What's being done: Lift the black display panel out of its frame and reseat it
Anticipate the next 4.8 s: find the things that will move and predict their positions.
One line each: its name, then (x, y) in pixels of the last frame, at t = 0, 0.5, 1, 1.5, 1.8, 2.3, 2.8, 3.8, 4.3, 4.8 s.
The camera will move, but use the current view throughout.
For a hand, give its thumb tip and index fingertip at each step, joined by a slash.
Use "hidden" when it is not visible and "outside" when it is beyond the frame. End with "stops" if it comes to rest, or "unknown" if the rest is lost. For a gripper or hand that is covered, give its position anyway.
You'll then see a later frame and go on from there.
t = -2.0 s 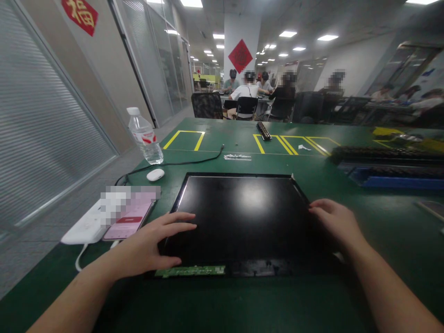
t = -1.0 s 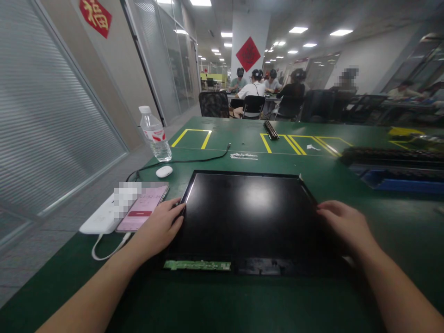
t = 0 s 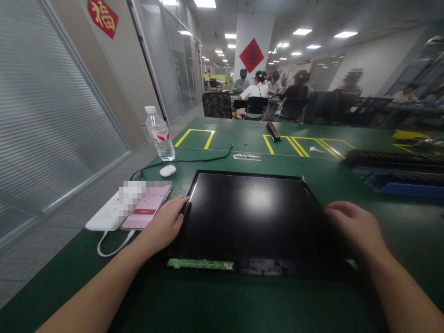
black display panel: (254, 212) (254, 212) (255, 212) (253, 212) (251, 211) (247, 209) (248, 203) hidden hidden (348, 190)
left hand: (184, 212)/(190, 199) (185, 212)/(193, 198) (187, 208)/(186, 193) (196, 216)/(194, 198) (194, 213)/(193, 196) (191, 207)/(190, 190) (187, 203)/(188, 182) (192, 205)/(193, 193) (199, 219)/(203, 210) (199, 223)/(206, 214)
right hand: (328, 210)/(327, 210) (323, 213)/(318, 211) (325, 212)/(321, 211) (325, 212)/(320, 212) (324, 212)/(319, 211) (321, 211)/(316, 206) (320, 205)/(314, 205) unknown

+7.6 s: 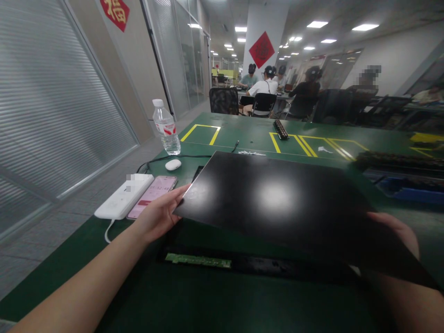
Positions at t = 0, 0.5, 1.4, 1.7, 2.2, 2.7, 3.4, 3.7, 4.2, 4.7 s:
black display panel: (279, 194) (251, 201) (235, 192) (236, 193) (240, 196) (242, 199) (247, 205) stops
left hand: (185, 190)/(195, 187) (174, 191)/(177, 190) (171, 189)/(175, 172) (174, 189)/(179, 172) (180, 192)/(187, 176) (185, 198)/(188, 180) (191, 203)/(193, 184) (192, 205)/(194, 185) (193, 205)/(194, 187) (195, 206)/(196, 189)

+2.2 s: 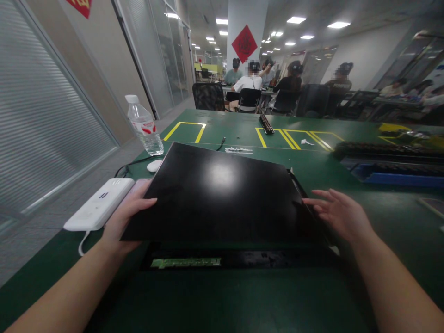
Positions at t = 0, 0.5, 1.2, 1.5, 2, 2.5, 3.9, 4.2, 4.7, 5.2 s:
black display panel: (228, 193) (230, 196) (235, 201) (236, 202) (237, 202) (237, 203) (237, 201) (235, 200) (237, 203) (239, 204)
left hand: (161, 194)/(169, 176) (168, 200)/(171, 181) (176, 204)/(177, 185) (177, 207)/(178, 186) (178, 207)/(179, 188) (180, 208)/(181, 190) (183, 206)/(181, 182) (177, 198)/(178, 180) (178, 201)/(177, 187) (182, 207)/(181, 193)
right hand: (325, 193)/(314, 192) (323, 193)/(318, 196) (323, 193)/(322, 199) (321, 193)/(321, 199) (314, 199)/(314, 205) (312, 201)/(312, 205) (311, 202)/(311, 197) stops

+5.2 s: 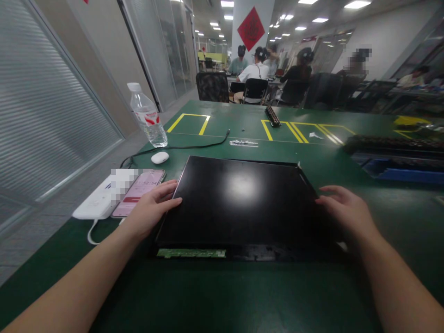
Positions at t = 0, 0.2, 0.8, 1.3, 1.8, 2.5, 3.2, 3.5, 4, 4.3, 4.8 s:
left hand: (186, 199)/(185, 185) (186, 200)/(187, 189) (185, 201)/(184, 189) (185, 201)/(184, 189) (184, 202)/(183, 190) (188, 226)/(195, 196) (179, 241)/(200, 211) (178, 240)/(201, 212) (187, 218)/(189, 195) (175, 202)/(179, 191) (174, 204)/(184, 195)

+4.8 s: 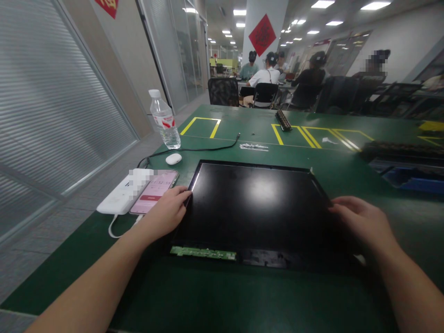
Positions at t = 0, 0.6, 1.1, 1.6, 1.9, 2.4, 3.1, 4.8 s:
black display panel: (257, 203) (257, 203) (257, 203) (258, 202) (259, 201) (257, 200) (257, 200) (274, 190)
left hand: (186, 204)/(195, 195) (185, 204)/(196, 195) (189, 199)/(196, 189) (185, 196)/(197, 186) (187, 193)/(193, 185) (192, 193)/(185, 183) (193, 199)/(196, 189) (189, 194)/(187, 172)
right hand: (333, 207)/(332, 204) (335, 207)/(333, 205) (341, 204)/(339, 204) (337, 205)/(337, 206) (337, 205)/(337, 207) (336, 205)/(336, 207) (335, 205)/(336, 206) (383, 190)/(352, 193)

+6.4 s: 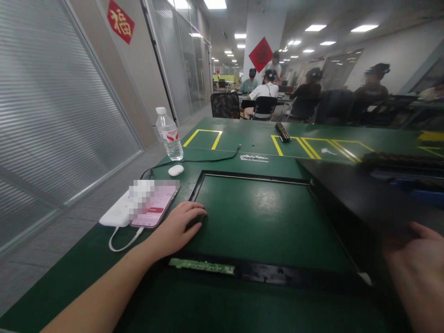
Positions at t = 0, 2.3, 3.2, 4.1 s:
black display panel: (364, 196) (353, 194) hidden (259, 212)
left hand: (200, 223)/(208, 217) (197, 224)/(208, 217) (179, 195)/(196, 186) (181, 207)/(190, 184)
right hand: (403, 224)/(421, 221) (393, 227)/(412, 221) unknown

